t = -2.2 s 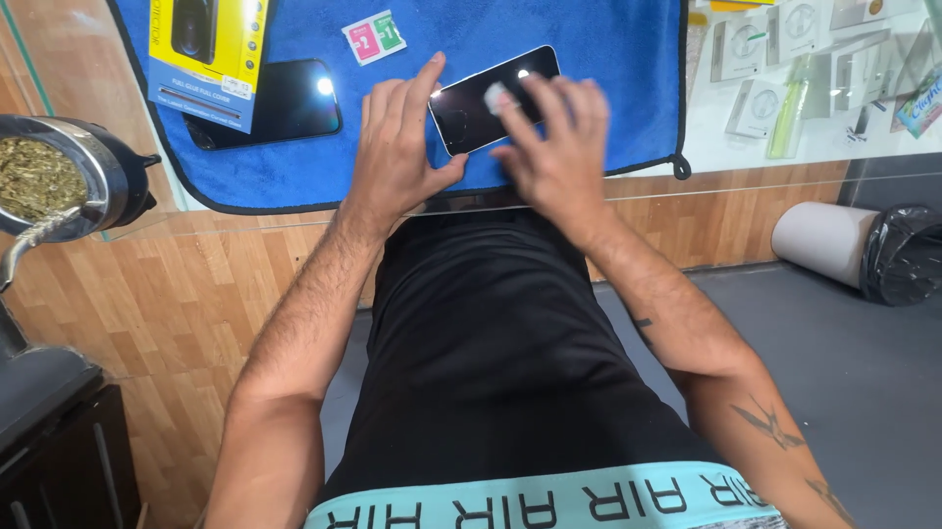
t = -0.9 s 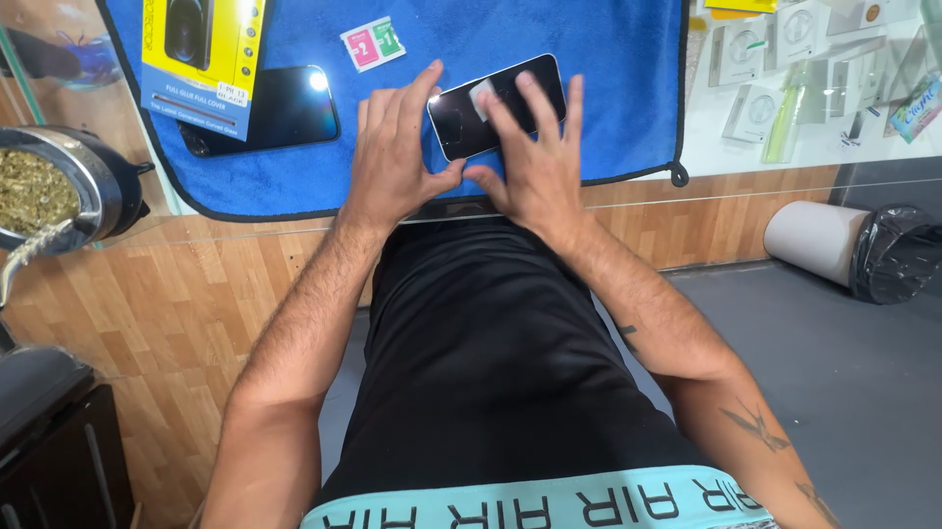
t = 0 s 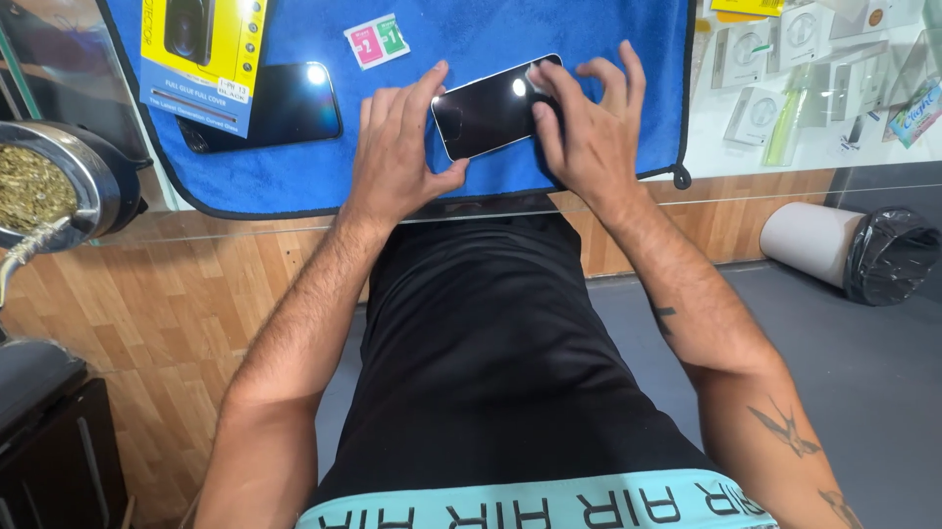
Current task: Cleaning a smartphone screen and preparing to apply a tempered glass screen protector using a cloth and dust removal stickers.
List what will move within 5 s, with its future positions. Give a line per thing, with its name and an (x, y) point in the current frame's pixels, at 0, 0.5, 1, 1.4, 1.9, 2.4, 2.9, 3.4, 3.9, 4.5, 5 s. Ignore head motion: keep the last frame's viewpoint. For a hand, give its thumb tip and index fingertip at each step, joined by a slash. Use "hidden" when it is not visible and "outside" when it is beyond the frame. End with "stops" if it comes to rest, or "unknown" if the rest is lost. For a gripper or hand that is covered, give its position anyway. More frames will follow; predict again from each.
small white wet wipe: (537, 76) (549, 67) (477, 96) (520, 114) (520, 108) (566, 99) (499, 119) (483, 85) (471, 100) (441, 109) (461, 146)
left hand: (463, 160)/(442, 65) (463, 160)/(443, 65) (464, 157)/(446, 64) (468, 156)/(449, 63) (455, 162)/(448, 55) (452, 160)/(445, 57) (461, 159)/(442, 51) (470, 164)/(431, 52) (473, 171)/(412, 52) (465, 164)/(407, 45) (460, 159)/(420, 55)
right hand: (532, 106)/(535, 70) (524, 117)/(544, 64) (463, 187)/(490, 102) (504, 176)/(537, 99) (481, 182)/(517, 114) (519, 149)/(558, 86) (501, 177)/(524, 97) (463, 177)/(473, 98) (444, 192)/(457, 89) (441, 198)/(439, 106) (468, 222)/(461, 133)

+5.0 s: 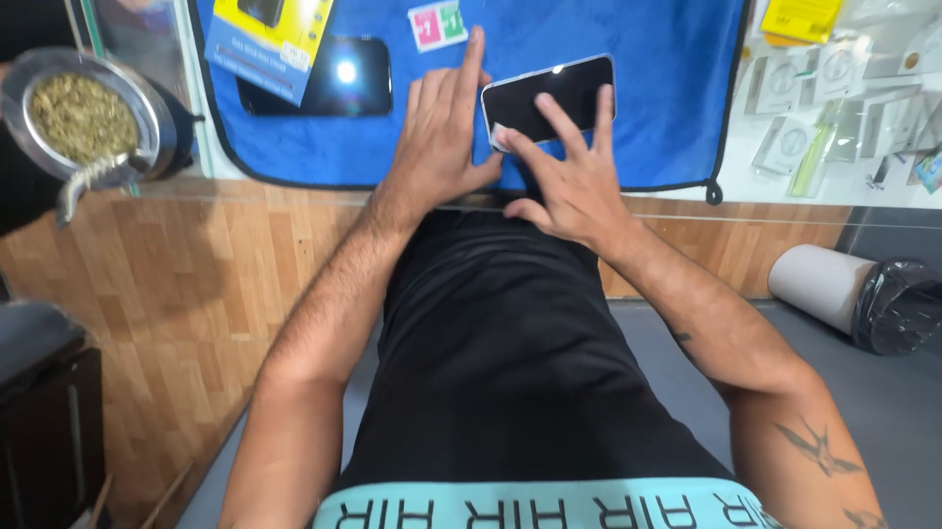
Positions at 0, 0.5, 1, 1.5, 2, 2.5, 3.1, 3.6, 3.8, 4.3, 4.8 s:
small white wet wipe: (500, 138) (519, 136) (553, 110) (503, 100) (553, 99) (519, 12) outside stops
pink wipe packet: (425, 28) (425, 28) (425, 28) (425, 28) (425, 28) (425, 28) (434, 28) (531, 80) (548, 92) (580, 116) (538, 116)
green wipe packet: (450, 22) (450, 22) (450, 22) (450, 22) (450, 22) (450, 22) (457, 22) (551, 80) (574, 95) (569, 107) (563, 118)
left hand: (497, 151)/(477, 42) (482, 161)/(488, 42) (492, 155)/(489, 44) (499, 157)/(486, 39) (485, 146)/(496, 26) (466, 151)/(465, 106) (436, 29)/outside (531, 94)/(541, 78) (560, 102)/(563, 75) (559, 116)/(563, 77) (540, 92)/(536, 59)
right hand: (504, 208)/(504, 123) (519, 211)/(531, 129) (500, 193)/(537, 120) (501, 173)/(532, 91) (552, 106)/(559, 84) (521, 7)/outside (547, 30)/(534, 17) (538, 92)/(535, 78) (565, 106)/(560, 104) (565, 111)/(565, 120) (589, 77)/(593, 98)

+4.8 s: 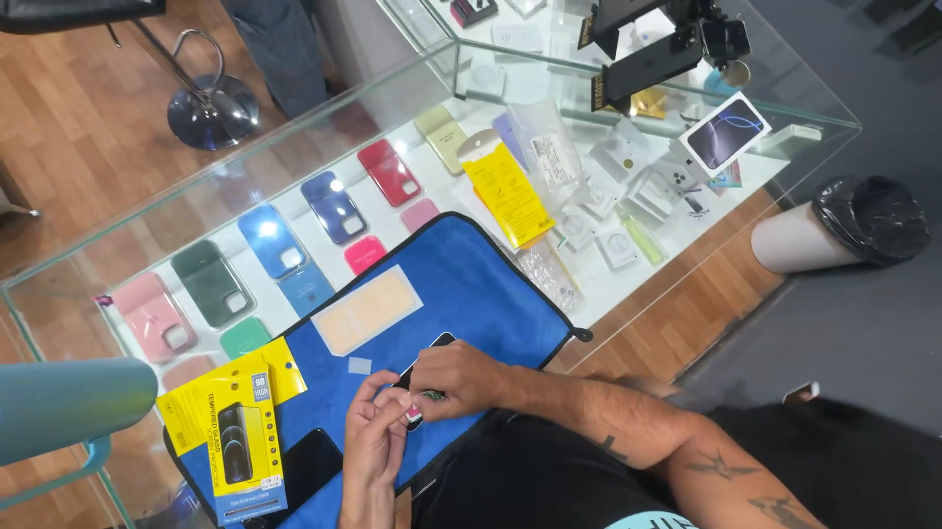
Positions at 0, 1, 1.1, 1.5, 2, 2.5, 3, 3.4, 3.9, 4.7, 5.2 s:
pink wipe packet: (414, 411) (399, 404) (409, 408) (436, 419) (442, 422) (446, 418) (445, 418) (444, 407) (446, 404) (455, 393) (456, 419)
green wipe packet: (433, 394) (457, 297) stops
left hand: (409, 393)/(397, 373) (391, 404)/(382, 396) (401, 406)/(391, 396) (430, 418)/(422, 405) (442, 430)/(421, 413) (448, 434)/(446, 431) (445, 425)/(443, 431) (436, 420)/(437, 420) (442, 403)/(439, 391) (456, 404)/(445, 397) (453, 411)/(450, 401)
right hand: (411, 392)/(425, 394) (460, 298)/(459, 290) (451, 340)/(450, 338) (445, 411)/(442, 416) (452, 411)/(451, 419) (452, 422)/(454, 428) (452, 414)/(460, 423) (454, 399)/(456, 407) (457, 400)/(459, 391) (465, 409)/(465, 411) (459, 411)/(459, 407)

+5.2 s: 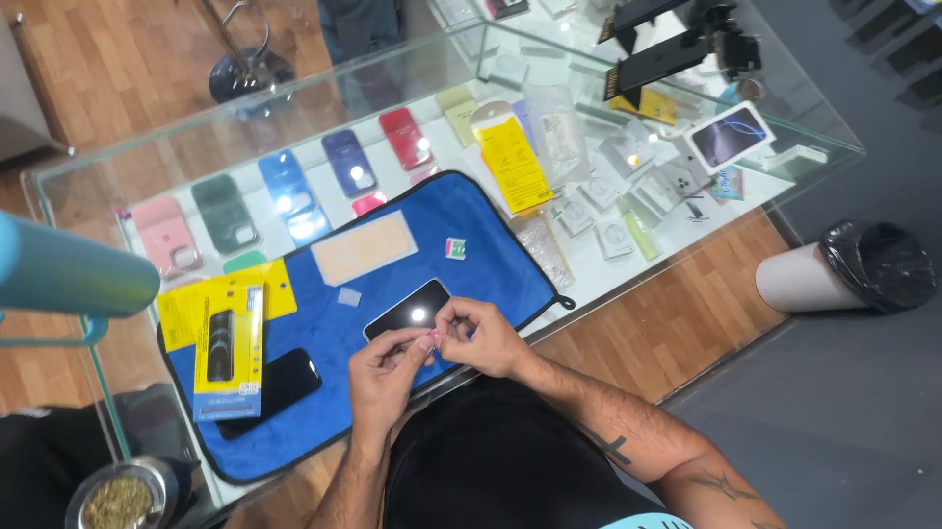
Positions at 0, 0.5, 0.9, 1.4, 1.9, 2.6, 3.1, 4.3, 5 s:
pink wipe packet: (434, 338) (421, 327) (409, 332) (389, 337) (400, 334) (414, 345) hidden (298, 317) (298, 317)
folded white dry wipe: hidden hidden hidden hidden hidden (414, 336) (428, 291) (460, 358) (492, 430)
left hand: (432, 327)/(431, 319) (349, 341)/(352, 335) (389, 333)/(397, 335) (373, 338)/(378, 340) (381, 339)/(387, 342) (381, 351)/(387, 352) (293, 316)/(298, 318) (466, 361)/(464, 361) (490, 425)/(490, 442)
right hand: (438, 332)/(439, 328) (421, 325)/(427, 324) (414, 339)/(422, 333) (406, 335)/(405, 329) (409, 333)/(415, 335) (420, 322)/(421, 326) (431, 292)/(433, 298) (471, 357)/(467, 348) (492, 418)/(486, 410)

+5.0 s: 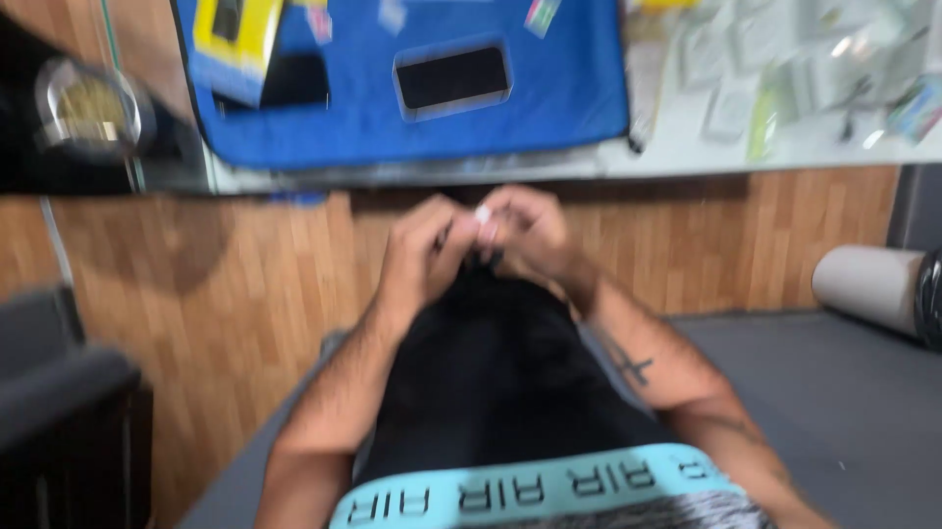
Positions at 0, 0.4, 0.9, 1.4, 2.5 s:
folded white dry wipe: (483, 216) (474, 156) (429, 128) (422, 114) (476, 103)
left hand: (484, 200)/(475, 222) (457, 162)/(453, 154) (412, 122)/(411, 121) (404, 98)/(409, 111) (461, 125)/(452, 132)
right hand: (488, 209)/(487, 201) (480, 162)/(481, 163) (444, 124)/(446, 126) (444, 113)/(444, 116) (466, 118)/(466, 120)

